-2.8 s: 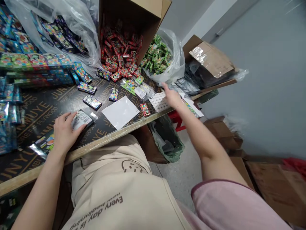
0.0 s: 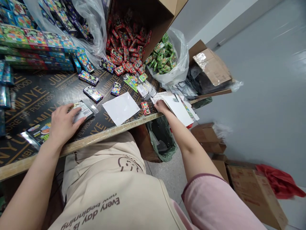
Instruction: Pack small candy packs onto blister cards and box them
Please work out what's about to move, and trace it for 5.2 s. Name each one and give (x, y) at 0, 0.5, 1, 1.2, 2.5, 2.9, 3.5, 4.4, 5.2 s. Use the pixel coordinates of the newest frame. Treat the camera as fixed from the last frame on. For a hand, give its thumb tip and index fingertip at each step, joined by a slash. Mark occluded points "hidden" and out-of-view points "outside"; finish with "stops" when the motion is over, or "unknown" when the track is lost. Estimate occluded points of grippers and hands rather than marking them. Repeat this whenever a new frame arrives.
left hand: (85, 115)/(80, 109) (85, 115)/(81, 109) (85, 115)/(80, 108) (85, 115)/(80, 108) (84, 115)/(80, 108) (84, 115)/(81, 108) (84, 114)/(81, 108) (115, 133)/(115, 128) (122, 119)/(117, 113)

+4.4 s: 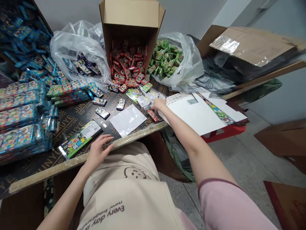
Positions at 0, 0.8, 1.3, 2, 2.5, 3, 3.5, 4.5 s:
white sticker sheet with rows of oval labels: hidden (116, 123) (116, 133) (119, 146) (118, 153) (117, 155) (119, 143) (120, 153)
left hand: (113, 144)/(115, 140) (116, 131)/(115, 127) (121, 134)/(110, 120) (121, 138)/(115, 148) (119, 136)/(117, 144) (119, 137)/(117, 144) (116, 133)/(117, 135) (120, 144)/(112, 126)

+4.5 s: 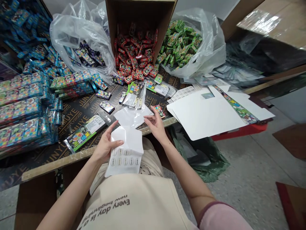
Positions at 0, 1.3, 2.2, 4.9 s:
long colorful candy blister card in clear sleeve: (86, 133) (86, 133) (86, 133) (63, 123)
white sticker sheet with rows of oval labels: (125, 151) (125, 136) (119, 130) hidden
left hand: (125, 142)/(117, 121) (131, 124)/(132, 113) (112, 123)/(111, 114) (69, 113)/(68, 111)
right hand: (144, 118)/(150, 106) (144, 112)/(151, 100) (131, 117)/(143, 99) unknown

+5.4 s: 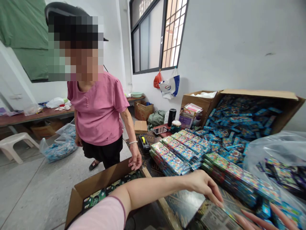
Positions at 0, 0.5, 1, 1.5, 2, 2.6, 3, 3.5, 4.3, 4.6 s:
long colorful candy blister card in clear sleeve: (221, 216) outside outside outside outside outside (229, 205) outside outside outside
left hand: (237, 214)/(221, 203) (230, 217)/(229, 214) (228, 216)/(235, 224) (225, 216)/(228, 221) (236, 227)/(228, 221) (228, 221)/(232, 217) (199, 178)/(190, 172) (231, 213)/(233, 212) (223, 221)/(218, 217) (220, 218)/(223, 219)

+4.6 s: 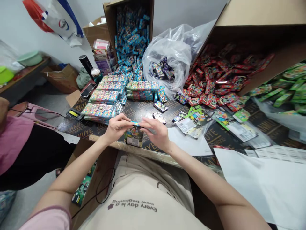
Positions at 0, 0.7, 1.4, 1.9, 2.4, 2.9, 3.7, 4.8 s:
long colorful candy blister card in clear sleeve: (135, 134) (129, 132) (128, 131) (132, 129) (137, 118) (138, 114) (140, 108) (140, 108)
white sticker sheet with rows of oval labels: (244, 176) (244, 176) (244, 176) (244, 176) (259, 184) (261, 185) (170, 138) (163, 140)
left hand: (133, 125)/(135, 124) (131, 122)/(131, 124) (135, 122)/(131, 123) (135, 125)/(132, 113) (147, 123)/(153, 119) (151, 128)/(150, 115) (158, 139)/(156, 132) (153, 136)/(151, 130)
right hand: (141, 128)/(139, 118) (127, 119)/(132, 122) (128, 116)/(133, 120) (146, 113)/(151, 107) (221, 166)/(246, 166) (229, 167)/(226, 162) (167, 153)/(169, 143) (202, 146)/(207, 141)

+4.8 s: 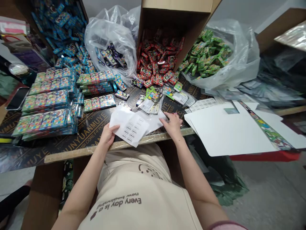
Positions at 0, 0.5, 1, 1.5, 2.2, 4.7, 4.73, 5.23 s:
white sticker sheet with rows of oval labels: (129, 126) (128, 125) (126, 125) (123, 127) (121, 126) stops
plain glossy white sheet: (153, 121) (153, 121) (153, 121) (150, 121) (150, 124) (144, 120) (146, 120) (154, 127)
left hand: (120, 126)/(118, 121) (119, 126)/(110, 114) (119, 126)/(106, 113) (132, 132)/(130, 123) (149, 130)/(149, 124) (158, 125)/(158, 124) (157, 125)/(158, 125) (140, 151)/(145, 130)
right hand: (160, 118)/(163, 113) (155, 120)/(164, 113) (159, 122)/(167, 118) (167, 117)/(170, 112) (162, 127)/(161, 121) (143, 119)/(145, 109) (149, 122)/(150, 112) (165, 146)/(166, 131)

